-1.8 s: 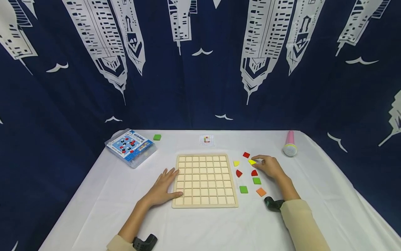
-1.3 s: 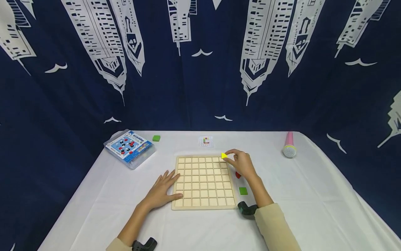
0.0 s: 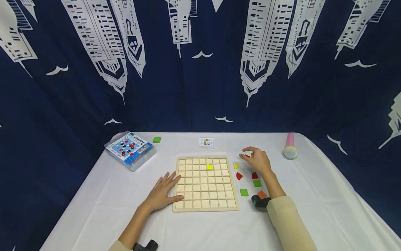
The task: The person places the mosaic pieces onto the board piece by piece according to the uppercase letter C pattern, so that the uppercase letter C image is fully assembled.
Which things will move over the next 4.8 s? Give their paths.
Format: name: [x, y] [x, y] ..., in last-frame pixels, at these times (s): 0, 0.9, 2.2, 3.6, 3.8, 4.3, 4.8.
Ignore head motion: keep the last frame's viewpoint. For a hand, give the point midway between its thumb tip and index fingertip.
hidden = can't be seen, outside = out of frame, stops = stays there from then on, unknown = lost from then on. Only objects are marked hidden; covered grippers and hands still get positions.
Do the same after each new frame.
red square mosaic piece: [246, 155] [205, 161] [203, 166] stops
yellow quarter-circle mosaic piece: [236, 166] [236, 166] [239, 164] [196, 167] stops
right hand: [244, 154] [210, 160] [246, 164] [201, 166] [201, 167] [202, 166] [238, 167]

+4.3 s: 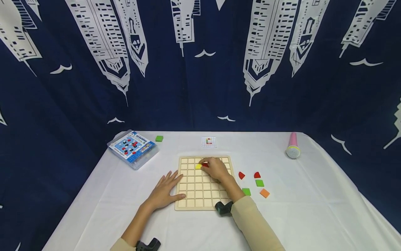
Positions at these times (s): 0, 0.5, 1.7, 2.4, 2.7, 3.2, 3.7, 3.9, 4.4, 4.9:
green square mosaic piece: [259, 183] hidden [210, 172] [198, 172] stops
green square mosaic piece: [247, 192] [247, 192] [247, 192] [247, 192] [247, 192] [247, 192] [246, 189] [236, 182] [202, 176] [198, 179]
right hand: [204, 165] [241, 166] [217, 172] [204, 171] [209, 170] [247, 184] [251, 189] [243, 182] [207, 176] [204, 178]

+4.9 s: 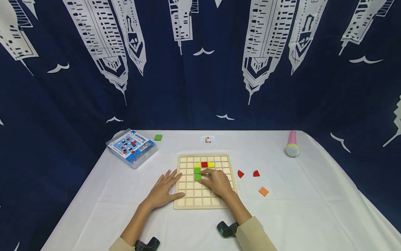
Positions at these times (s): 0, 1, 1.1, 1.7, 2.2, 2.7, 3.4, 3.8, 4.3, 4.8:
red quarter-circle mosaic piece: [241, 174] [241, 173] [242, 172] [209, 178] [198, 184] stops
orange square mosaic piece: [264, 192] [264, 192] [264, 192] [264, 192] [264, 192] [264, 192] [265, 192] [241, 184] [206, 185] [205, 185]
right hand: [203, 177] [245, 175] [246, 174] [215, 179] [203, 185] [212, 182] [268, 193] [245, 185] [211, 185] [211, 184]

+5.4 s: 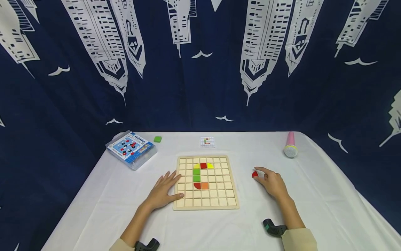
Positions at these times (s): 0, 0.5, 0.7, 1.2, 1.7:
right hand: [259, 173] [255, 172] [258, 176] [249, 173] [256, 179]

